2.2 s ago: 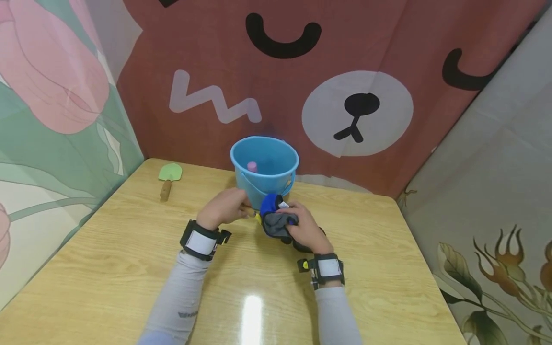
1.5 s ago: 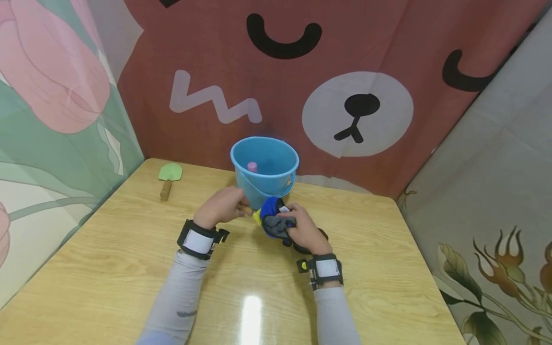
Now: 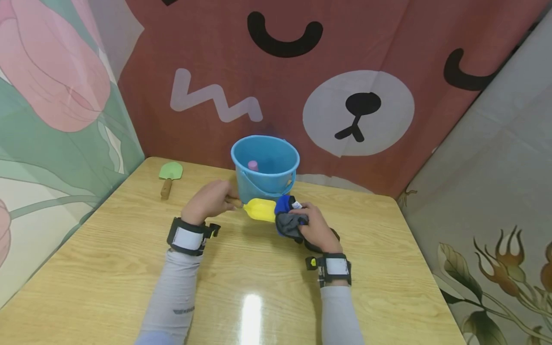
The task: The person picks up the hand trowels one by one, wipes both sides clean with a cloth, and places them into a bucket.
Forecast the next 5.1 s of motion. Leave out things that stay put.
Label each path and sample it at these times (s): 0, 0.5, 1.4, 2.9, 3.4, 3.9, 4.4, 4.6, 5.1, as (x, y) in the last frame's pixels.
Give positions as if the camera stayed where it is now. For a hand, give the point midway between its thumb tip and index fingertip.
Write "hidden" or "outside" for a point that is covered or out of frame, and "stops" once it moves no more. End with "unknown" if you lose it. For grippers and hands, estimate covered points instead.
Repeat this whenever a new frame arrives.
blue and gray cloth: (290, 218) (281, 214) (274, 217) (283, 218) (286, 212) (274, 213) (273, 217) stops
right hand: (296, 219) (285, 214) (281, 221) (289, 221) (292, 213) (280, 214) (280, 221) stops

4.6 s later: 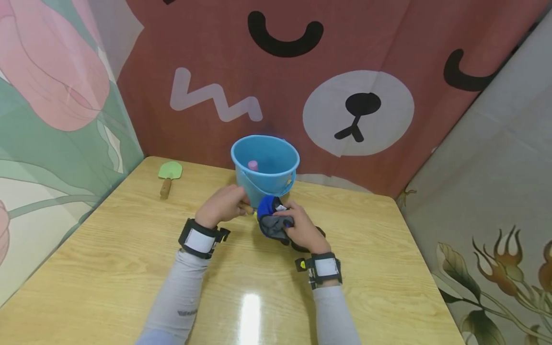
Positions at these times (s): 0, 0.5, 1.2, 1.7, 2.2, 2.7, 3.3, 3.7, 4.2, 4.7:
yellow hand trowel with wooden handle: (254, 213) (256, 213) (255, 212) (254, 211) (255, 211) (258, 214) (256, 213) (255, 213) (250, 209) (247, 202)
blue and gray cloth: (273, 219) (276, 219) (282, 220) (288, 220) (287, 212) (276, 214) (276, 215) (277, 215) (282, 215) (295, 213)
left hand: (250, 213) (250, 210) (247, 210) (246, 209) (247, 210) (255, 212) (253, 212) (249, 211) (244, 207) (236, 202)
right hand: (281, 222) (283, 222) (287, 223) (294, 223) (292, 214) (279, 217) unknown

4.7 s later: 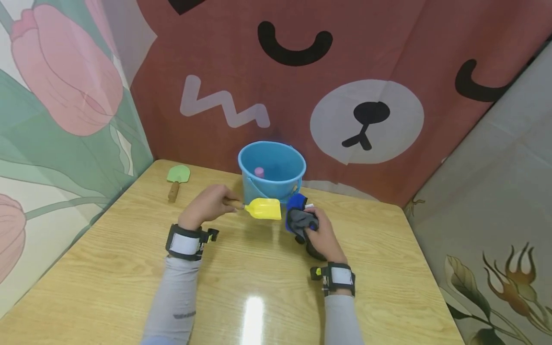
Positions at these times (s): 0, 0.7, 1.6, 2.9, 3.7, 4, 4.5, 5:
yellow hand trowel with wooden handle: (253, 208) (284, 198) (292, 204) (272, 200) (291, 204) stops
blue and gray cloth: (300, 219) (298, 222) (302, 221) (310, 214) (291, 222) (290, 223) (297, 223) (303, 221)
left hand: (243, 208) (271, 203) (277, 209) (260, 204) (276, 206) (277, 206) (277, 209) (273, 209)
right hand: (307, 218) (307, 203) (312, 206) (317, 202) (300, 208) (300, 210) (306, 208) (309, 206)

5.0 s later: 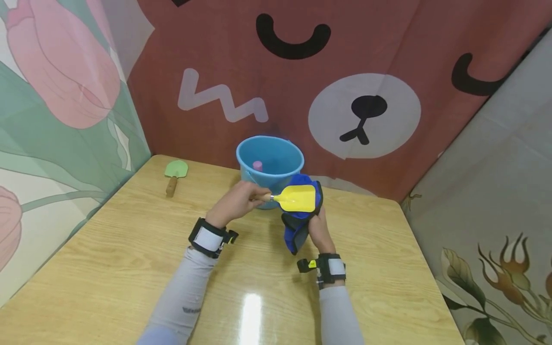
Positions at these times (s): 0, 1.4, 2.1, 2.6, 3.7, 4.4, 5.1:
yellow hand trowel with wooden handle: (285, 198) (275, 192) (289, 195) (286, 198) (272, 196) (274, 190) (285, 196)
blue and gray cloth: (301, 215) (303, 208) (288, 215) (295, 216) (308, 207) (303, 208) (291, 215)
left hand: (271, 202) (260, 196) (274, 197) (273, 200) (262, 197) (260, 193) (272, 199)

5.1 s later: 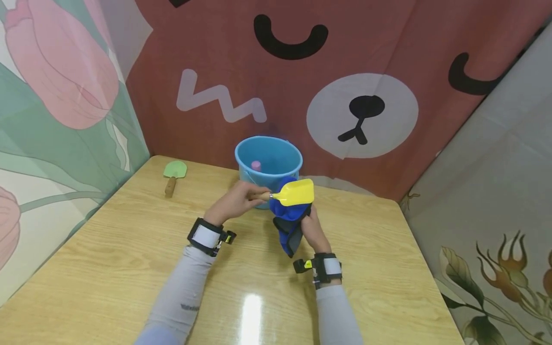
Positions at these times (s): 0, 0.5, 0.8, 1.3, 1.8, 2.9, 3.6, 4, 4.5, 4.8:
yellow hand trowel with wooden handle: (284, 196) (283, 197) (283, 196) (277, 196) (269, 194) (281, 197) (278, 197) (273, 195) (254, 195) (245, 188)
blue and gray cloth: (290, 215) (295, 214) (302, 212) (306, 209) (306, 207) (287, 217) (296, 214) (302, 209) (319, 205) (336, 214)
left hand: (271, 198) (270, 200) (270, 201) (264, 199) (257, 197) (267, 199) (265, 199) (261, 197) (241, 197) (231, 191)
right hand: (296, 202) (302, 201) (308, 199) (311, 197) (311, 197) (294, 203) (303, 200) (307, 198) (326, 197) (346, 201)

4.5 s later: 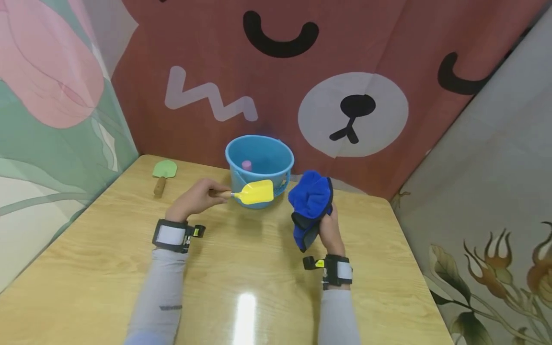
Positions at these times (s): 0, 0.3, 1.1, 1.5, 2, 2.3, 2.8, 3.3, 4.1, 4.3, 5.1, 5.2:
yellow hand trowel with wooden handle: (245, 195) (235, 188) (245, 160) (252, 165) hidden hidden hidden hidden hidden hidden hidden hidden
blue and gray cloth: (310, 205) (327, 213) (309, 227) (309, 227) (308, 227) (309, 227) (309, 227) (307, 229) (303, 233) (302, 232) (302, 213) (303, 209)
green hand trowel with wooden handle: (163, 175) (163, 175) (163, 175) (163, 175) (163, 175) (163, 175) (164, 175) (174, 189) (194, 203) (209, 206) (249, 214) (251, 217)
left hand: (232, 197) (222, 191) (235, 160) (244, 158) (224, 156) (189, 172) (166, 184) (166, 199) (180, 209) (196, 210) (235, 219) (237, 221)
right hand: (317, 196) (337, 200) (316, 227) (316, 227) (316, 227) (316, 228) (316, 227) (314, 230) (315, 225) (309, 229) (312, 211) (312, 207)

